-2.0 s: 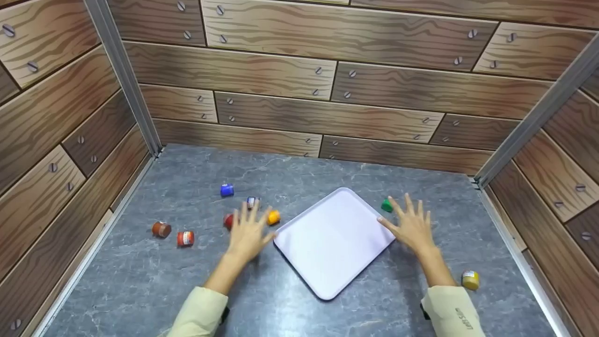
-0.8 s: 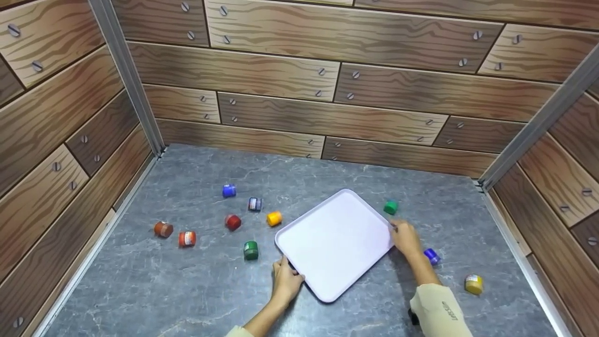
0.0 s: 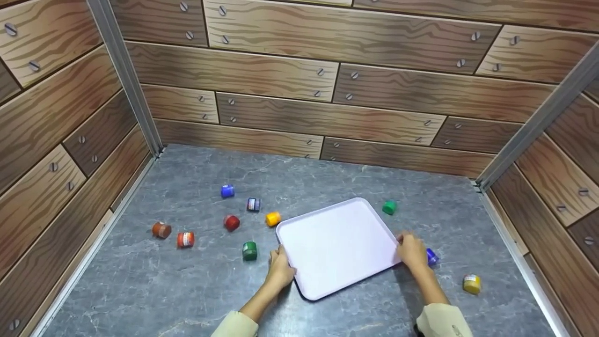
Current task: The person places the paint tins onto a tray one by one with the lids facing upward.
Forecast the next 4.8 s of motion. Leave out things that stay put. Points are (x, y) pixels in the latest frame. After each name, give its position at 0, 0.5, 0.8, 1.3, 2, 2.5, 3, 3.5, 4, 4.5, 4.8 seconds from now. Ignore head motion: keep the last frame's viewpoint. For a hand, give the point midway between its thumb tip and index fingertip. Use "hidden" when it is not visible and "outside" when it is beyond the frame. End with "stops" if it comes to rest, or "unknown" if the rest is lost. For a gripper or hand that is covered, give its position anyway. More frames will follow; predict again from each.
right hand: (405, 245) (409, 260) (411, 264) (404, 252) (408, 260) (411, 260) (411, 259) (431, 251) (475, 263) (478, 282) (472, 279)

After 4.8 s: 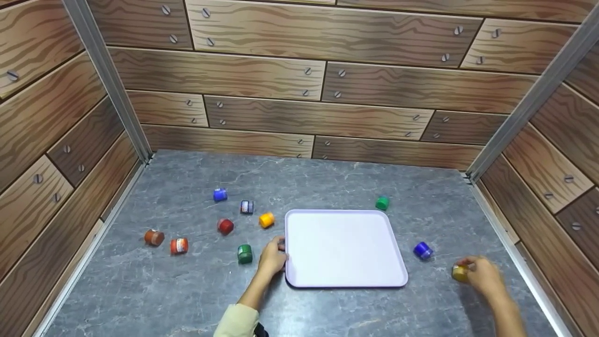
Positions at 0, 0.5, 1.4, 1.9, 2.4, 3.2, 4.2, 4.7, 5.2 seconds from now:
mustard yellow paint tin: (461, 272) (458, 271) (452, 263) (453, 264) (454, 260) (438, 250) (409, 250) (402, 252) (396, 256)
right hand: (466, 269) (463, 273) (456, 265) (457, 265) (458, 263) (441, 253) (411, 251) (403, 253) (398, 258)

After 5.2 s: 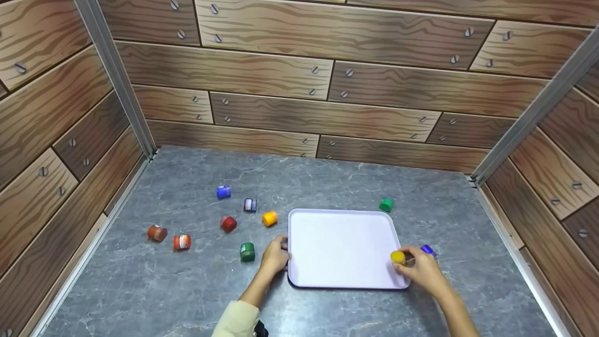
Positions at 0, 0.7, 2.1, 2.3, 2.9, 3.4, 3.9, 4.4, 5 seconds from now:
right hand: (401, 261) (398, 268) (429, 253) (439, 255) (435, 255) (427, 254) (425, 257) stops

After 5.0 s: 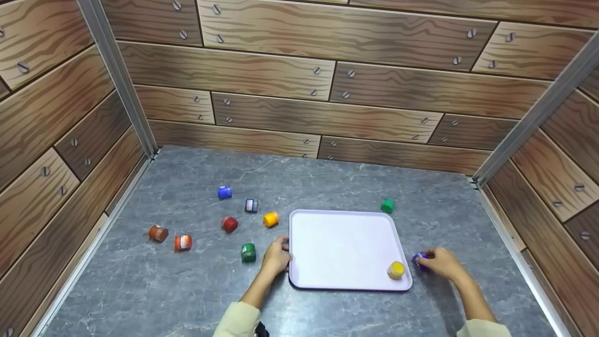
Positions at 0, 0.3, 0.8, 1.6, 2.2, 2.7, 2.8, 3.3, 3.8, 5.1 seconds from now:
dark blue paint tin: (420, 259) (421, 259) (419, 252) (412, 249) (405, 247) (401, 247) (400, 247) (396, 248) (395, 252) (394, 254)
right hand: (426, 260) (427, 259) (423, 253) (415, 250) (408, 249) (404, 248) (403, 248) (399, 248) (400, 251) (399, 254)

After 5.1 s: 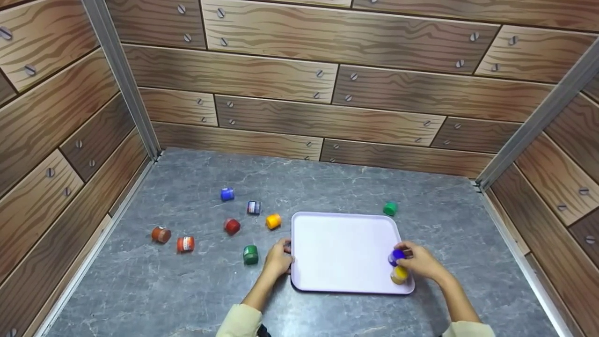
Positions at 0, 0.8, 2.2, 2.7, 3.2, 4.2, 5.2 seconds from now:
bright green paint tin: (390, 209) (390, 209) (390, 212) (397, 216) (402, 224) (406, 227) (404, 229)
right hand: (402, 257) (412, 223) (395, 213) (405, 219) (406, 222) (411, 225) (409, 228)

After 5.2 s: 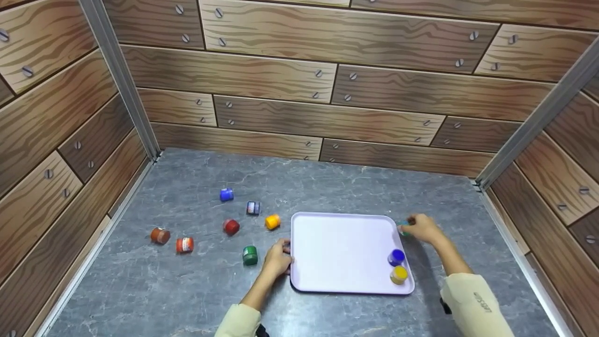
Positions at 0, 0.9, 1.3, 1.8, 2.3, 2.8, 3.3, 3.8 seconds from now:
bright green paint tin: (403, 229) (393, 232) (392, 236) (392, 240) stops
right hand: (409, 228) (398, 234) (396, 237) (398, 240) (398, 244) (397, 242) (416, 256) (416, 269)

